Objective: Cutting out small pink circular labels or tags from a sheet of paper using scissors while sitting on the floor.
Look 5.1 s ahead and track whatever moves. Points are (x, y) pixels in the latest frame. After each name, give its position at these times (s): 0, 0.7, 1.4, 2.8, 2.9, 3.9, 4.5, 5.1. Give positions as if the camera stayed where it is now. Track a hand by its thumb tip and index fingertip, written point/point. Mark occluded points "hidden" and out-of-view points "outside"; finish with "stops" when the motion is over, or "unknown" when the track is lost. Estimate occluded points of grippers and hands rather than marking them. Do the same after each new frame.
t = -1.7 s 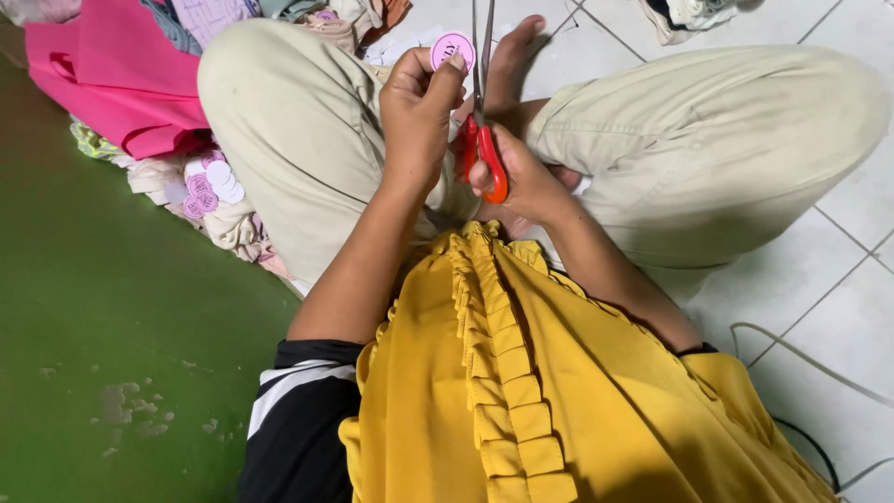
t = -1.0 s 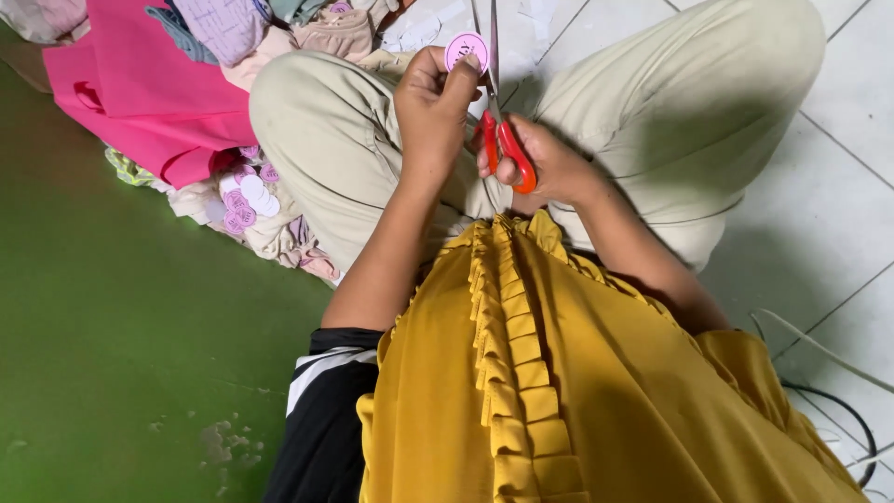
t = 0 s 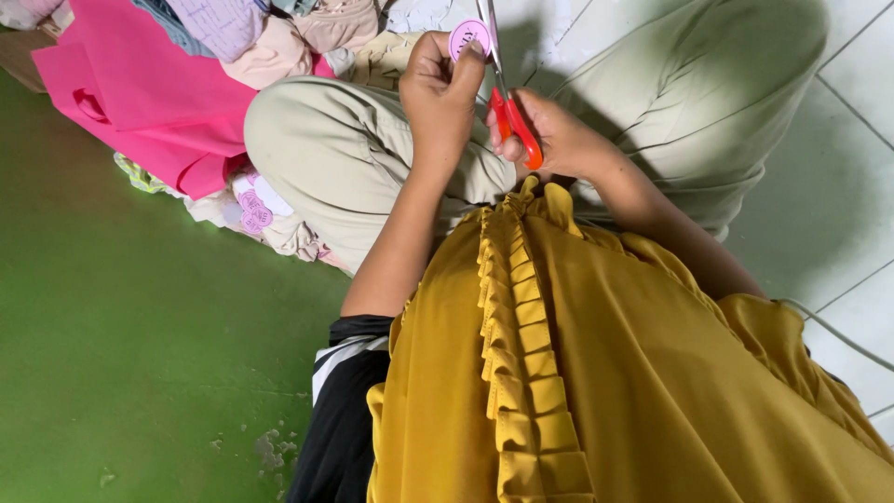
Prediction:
red-handled scissors: (503, 92) (505, 96) (491, 94) (414, 114) (418, 112) (415, 110) (429, 73) (516, 26)
round pink paper label: (471, 41) (477, 46) (460, 47) (259, 174) stops
round pink paper label: hidden hidden hidden hidden hidden hidden (283, 104) (462, 46)
left hand: (471, 51)/(465, 71) (479, 55)/(474, 72) (458, 54)/(460, 65) (249, 180)/(238, 190) (247, 181)/(236, 192) (246, 177)/(243, 187) (297, 117)/(283, 128) (460, 65)/(453, 74)
right hand: (495, 141)/(491, 125) (496, 131)/(498, 125) (479, 127)/(484, 122) (409, 148)/(438, 150) (414, 146)/(436, 141) (410, 144)/(440, 145) (410, 113)/(419, 106) (482, 61)/(490, 31)

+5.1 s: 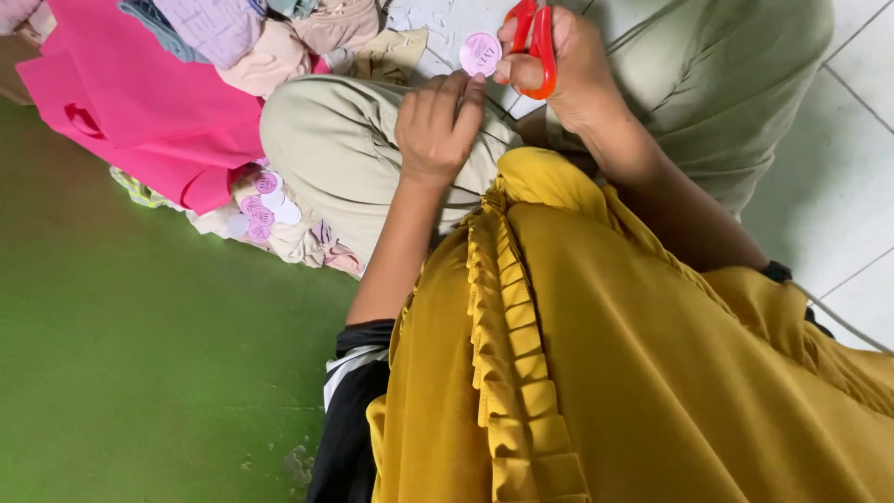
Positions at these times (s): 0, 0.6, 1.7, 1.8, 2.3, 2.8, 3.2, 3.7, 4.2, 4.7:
red-handled scissors: (535, 31) (510, 19) (486, 93) (485, 92) (483, 89) (484, 88) (490, 91) (495, 94) (487, 89) (473, 91)
round pink paper label: (481, 54) (467, 43) (453, 41) (454, 40) (449, 39) (452, 45) (453, 47) (454, 54) (443, 40) (437, 45)
left hand: (481, 77)/(474, 86) (470, 38)/(475, 20) (451, 40)/(450, 60) (453, 40)/(449, 61) (447, 39)/(443, 60) (450, 44)/(446, 65) (452, 47)/(438, 67) (453, 51)/(434, 70) (450, 47)/(448, 54) (443, 50)/(441, 59)
right hand: (500, 68)/(507, 37) (498, 43)/(485, 22) (479, 128)/(474, 111) (479, 127)/(473, 111) (483, 122)/(474, 109) (478, 123)/(474, 113) (492, 131)/(482, 114) (497, 135)/(494, 121) (490, 133)/(480, 117) (475, 129)/(465, 116)

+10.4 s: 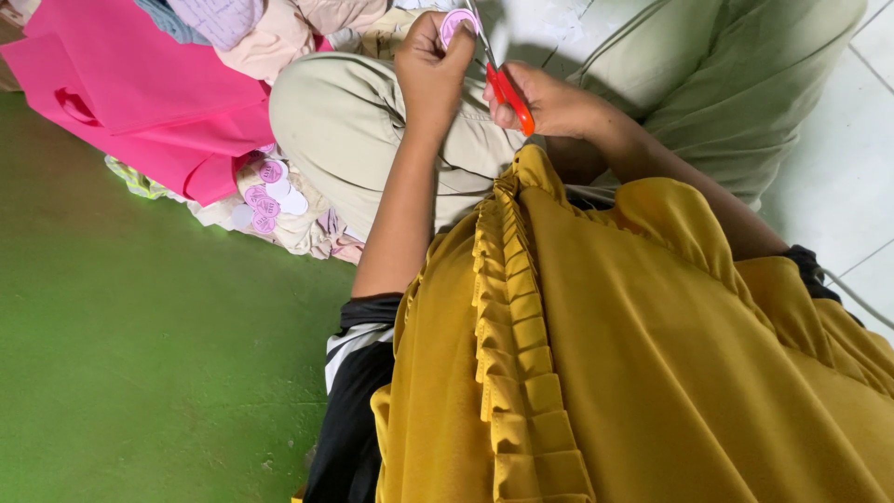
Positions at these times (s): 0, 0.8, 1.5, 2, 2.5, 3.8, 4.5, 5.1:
right hand: (491, 113)/(488, 99) (486, 108)/(489, 96) (487, 110)/(490, 92) (488, 104)/(491, 92) (506, 111)/(494, 102) (502, 115)/(500, 100) (506, 116)/(509, 103) (509, 119)/(512, 106)

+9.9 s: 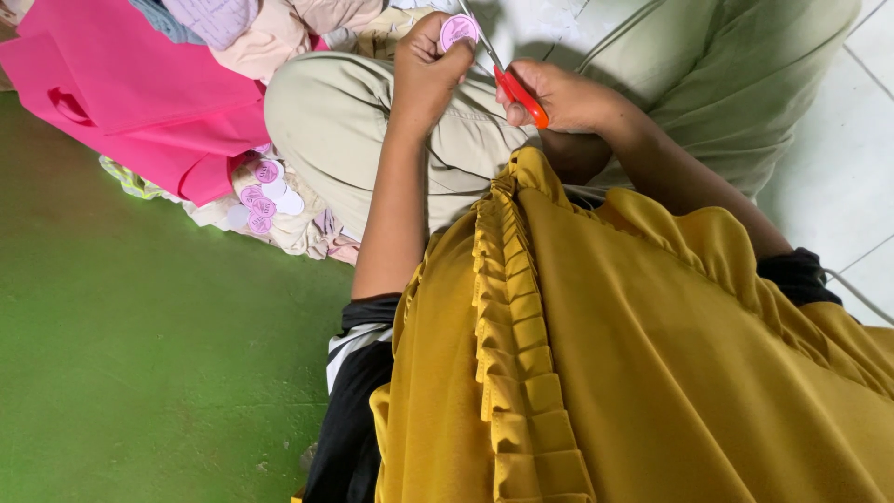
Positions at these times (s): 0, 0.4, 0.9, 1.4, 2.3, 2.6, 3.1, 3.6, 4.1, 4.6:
red-handled scissors: (501, 73) (505, 72) (507, 73) (510, 68) (560, 36) (540, 62) outside outside (506, 15) (509, 7)
round pink paper label: (460, 34) (460, 35) (460, 37) (463, 38) (449, 25) (461, 19) outside outside stops
left hand: (467, 45)/(467, 49) (467, 47)/(468, 49) (468, 50)/(466, 53) (470, 50)/(471, 54) (459, 30)/(459, 32) (462, 16)/(473, 20) outside outside outside outside
right hand: (507, 115)/(502, 102) (509, 117)/(508, 102) (512, 120)/(512, 103) (510, 112)/(513, 99) (532, 74)/(537, 60) (521, 101)/(541, 97) outside (512, 29)/(508, 10) (504, 74)/(488, 43) (512, 62)/(491, 38)

